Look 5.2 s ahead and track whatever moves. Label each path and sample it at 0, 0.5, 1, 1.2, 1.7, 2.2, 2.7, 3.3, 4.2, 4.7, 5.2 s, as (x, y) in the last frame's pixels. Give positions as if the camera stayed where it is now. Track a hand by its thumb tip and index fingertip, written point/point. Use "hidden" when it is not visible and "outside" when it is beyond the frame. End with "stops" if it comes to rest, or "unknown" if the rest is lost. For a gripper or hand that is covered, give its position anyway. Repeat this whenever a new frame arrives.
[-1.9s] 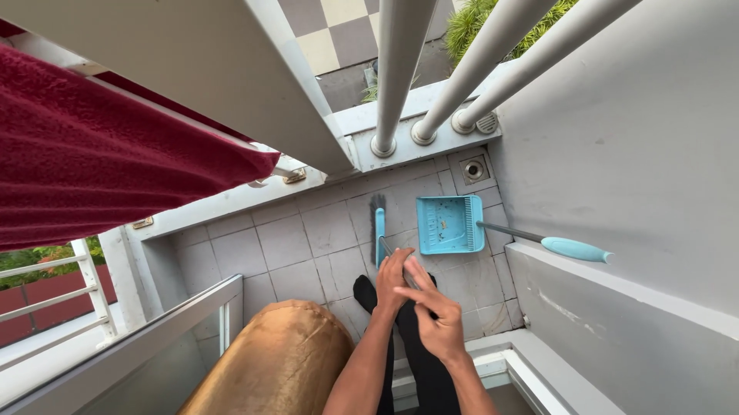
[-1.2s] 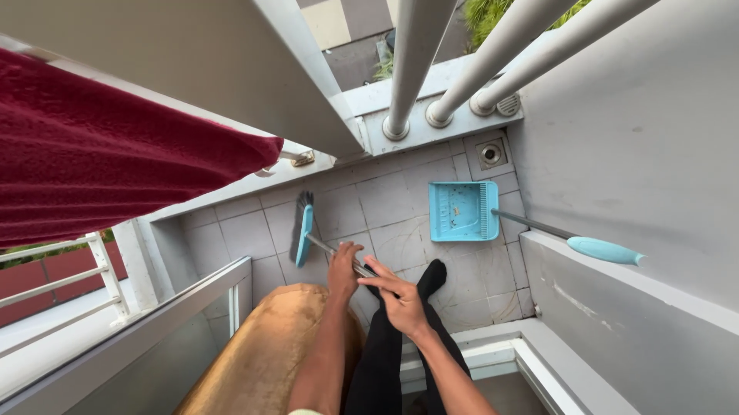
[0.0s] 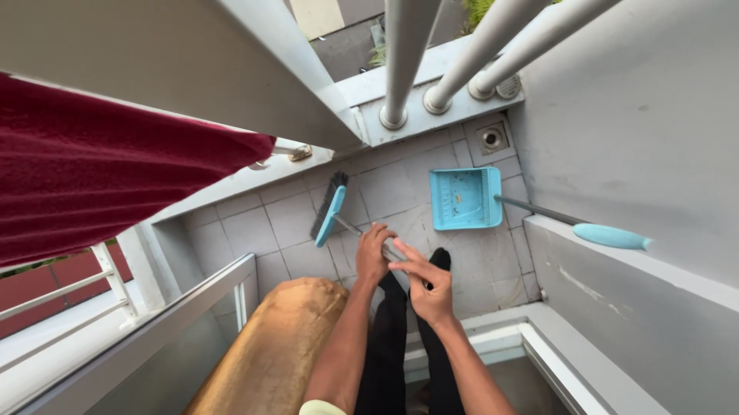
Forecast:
blue broom with metal handle: (335, 217) (376, 210) (393, 220) (360, 229) (347, 220) (429, 211) (364, 222) (380, 214) (386, 218) (338, 232) (392, 196)
left hand: (393, 253)/(392, 236) (416, 249)/(423, 242) (436, 258)/(447, 246) (409, 259)/(419, 245) (387, 253)/(390, 240) (459, 255)/(462, 240) (402, 252)/(411, 237) (410, 249)/(414, 233) (430, 256)/(431, 241) (372, 251)/(382, 242) (409, 229)/(424, 216)
right hand: (406, 266)/(391, 263) (430, 279)/(410, 279) (468, 295)/(462, 265) (447, 287)/(432, 264) (402, 280)/(384, 266) (469, 283)/(451, 267) (421, 272)/(415, 255) (421, 279)/(408, 260) (426, 287)/(415, 271) (465, 259)/(471, 236) (560, 237)/(601, 232)

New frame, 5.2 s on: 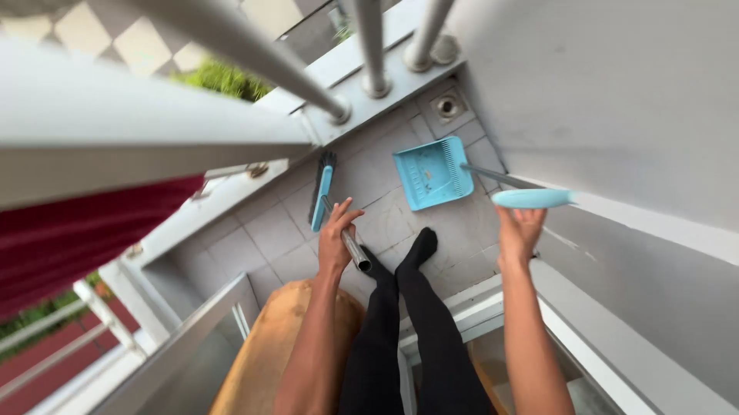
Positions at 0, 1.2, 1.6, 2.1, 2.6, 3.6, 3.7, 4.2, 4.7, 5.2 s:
blue broom with metal handle: (324, 199) (473, 143) (464, 140) (462, 146) (457, 149) (472, 174) (480, 180) (485, 175) (450, 134) (478, 169)
blue long-handled dustpan: (436, 173) (480, 205) (475, 217) (467, 220) (477, 218) stops
left hand: (350, 228)/(361, 213) (451, 175)/(485, 164) (439, 156)/(452, 155) (437, 163)/(449, 166) (431, 196)/(439, 194) (441, 217)/(441, 221) (445, 217)/(446, 221) (433, 219)/(451, 221) (417, 203)/(431, 195) (426, 218)/(435, 225)
right hand: (495, 204)/(538, 189) (565, 271)/(571, 266) (525, 295)/(530, 294) (498, 306)/(522, 318) (429, 213)/(472, 202) (447, 236)/(442, 227) (446, 238)/(439, 233) (424, 247)/(420, 241) (428, 218)/(431, 195) (415, 243)/(414, 228)

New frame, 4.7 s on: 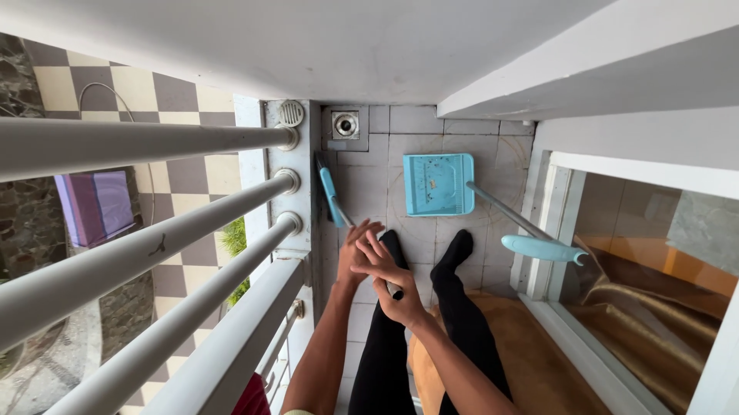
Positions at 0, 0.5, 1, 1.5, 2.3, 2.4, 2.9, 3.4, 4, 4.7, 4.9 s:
blue broom with metal handle: (333, 199) (380, 187) (396, 187) (346, 198) (372, 189) (358, 195) (404, 188) (360, 188) (361, 194) (374, 185) (349, 194)
left hand: (382, 246)/(383, 229) (402, 242)/(413, 239) (429, 240)/(446, 228) (396, 245)/(399, 229) (409, 245)/(426, 228) (404, 243)/(415, 232) (414, 242)/(428, 233) (409, 234)/(418, 224) (397, 242)/(407, 233) (419, 238)/(426, 227) (404, 248)/(402, 228)
right hand: (376, 278)/(353, 273) (389, 300)/(371, 302) (421, 295)/(399, 294) (380, 279)/(358, 277) (409, 292)/(384, 286) (400, 293)/(376, 288) (393, 293)/(369, 289) (403, 283)/(377, 276) (387, 287)/(364, 284) (408, 285)/(387, 274) (385, 284)/(372, 265)

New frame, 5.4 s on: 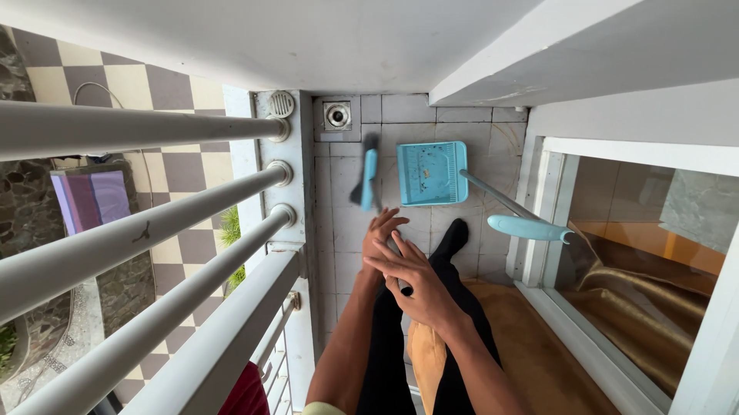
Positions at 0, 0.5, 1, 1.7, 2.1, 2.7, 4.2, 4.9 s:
blue broom with metal handle: (371, 181) (389, 171) (317, 197) (396, 182) (343, 177) (381, 216) (382, 174) (350, 178)
left hand: (402, 230)/(406, 220) (412, 230)/(426, 214) (379, 238)/(374, 217) (417, 232)/(434, 218) (395, 225)/(398, 204) (419, 260)/(425, 231) (398, 235)/(417, 216) (368, 215)/(382, 204)
right hand: (385, 277)/(366, 261) (394, 279)/(375, 268) (366, 270)/(346, 257) (404, 279)/(381, 267) (384, 263)/(368, 248) (399, 274)/(387, 258) (390, 283)/(369, 271) (460, 231)/(488, 223)

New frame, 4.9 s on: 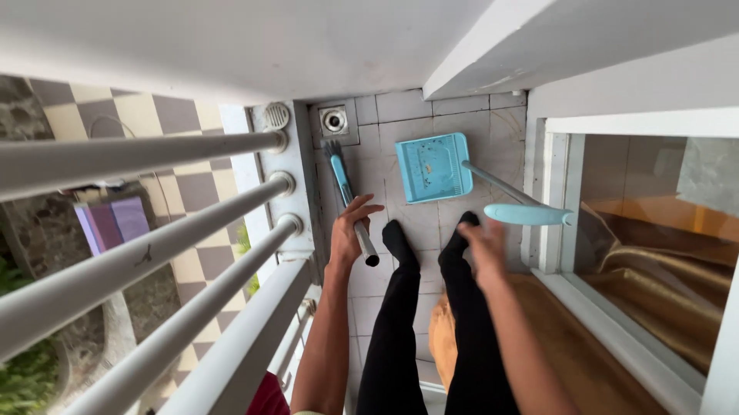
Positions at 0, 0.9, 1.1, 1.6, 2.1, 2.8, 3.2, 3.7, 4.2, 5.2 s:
blue broom with metal handle: (344, 184) (432, 172) (442, 176) (450, 192) (458, 185) (482, 191) (471, 172) (506, 205) (534, 215) (536, 229)
blue long-handled dustpan: (436, 167) (493, 197) (510, 217) (509, 236) (494, 235) stops
left hand: (365, 219)/(379, 208) (422, 213)/(442, 203) (429, 219)/(446, 209) (433, 230)/(451, 225) (433, 220)/(453, 218) (461, 251)/(470, 244) (442, 237)/(456, 228) (470, 250)/(477, 255) (486, 265)/(499, 269) (482, 270)/(492, 273)
right hand: (462, 227)/(490, 215) (581, 278)/(582, 272) (594, 305)/(597, 300) (577, 341)/(587, 334) (544, 339)/(572, 352) (483, 297)/(494, 281) (470, 277)/(474, 260) (471, 283)/(473, 271) (492, 313)/(503, 299) (487, 308)/(493, 301)

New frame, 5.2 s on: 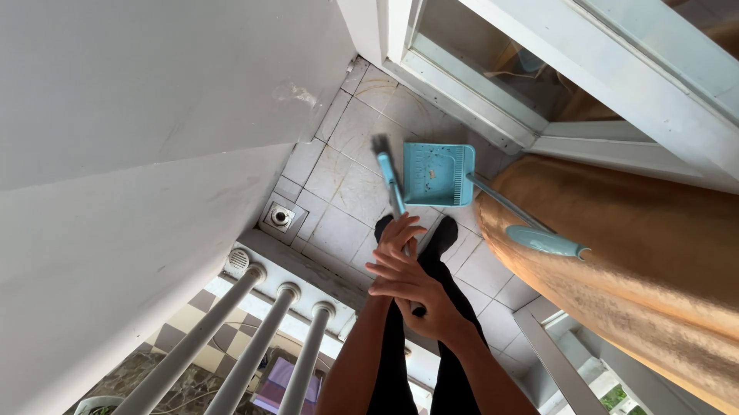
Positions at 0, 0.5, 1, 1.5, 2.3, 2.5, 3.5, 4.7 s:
blue broom with metal handle: (391, 184) (325, 191) (401, 169) (349, 129) (368, 167) (357, 145) (336, 188) (349, 176)
left hand: (415, 235)/(422, 231) (365, 236)/(373, 228) (416, 224)/(423, 218) (392, 187)/(399, 177) (412, 224)/(417, 211) (399, 205)/(407, 196) (374, 228)/(379, 222) (388, 217)/(396, 213)
right hand: (387, 293)/(370, 293) (364, 279)/(344, 280) (394, 274)/(373, 274) (398, 238)/(388, 222) (421, 257)/(402, 247) (411, 243)/(393, 236) (376, 272)/(357, 271) (374, 264)/(352, 262)

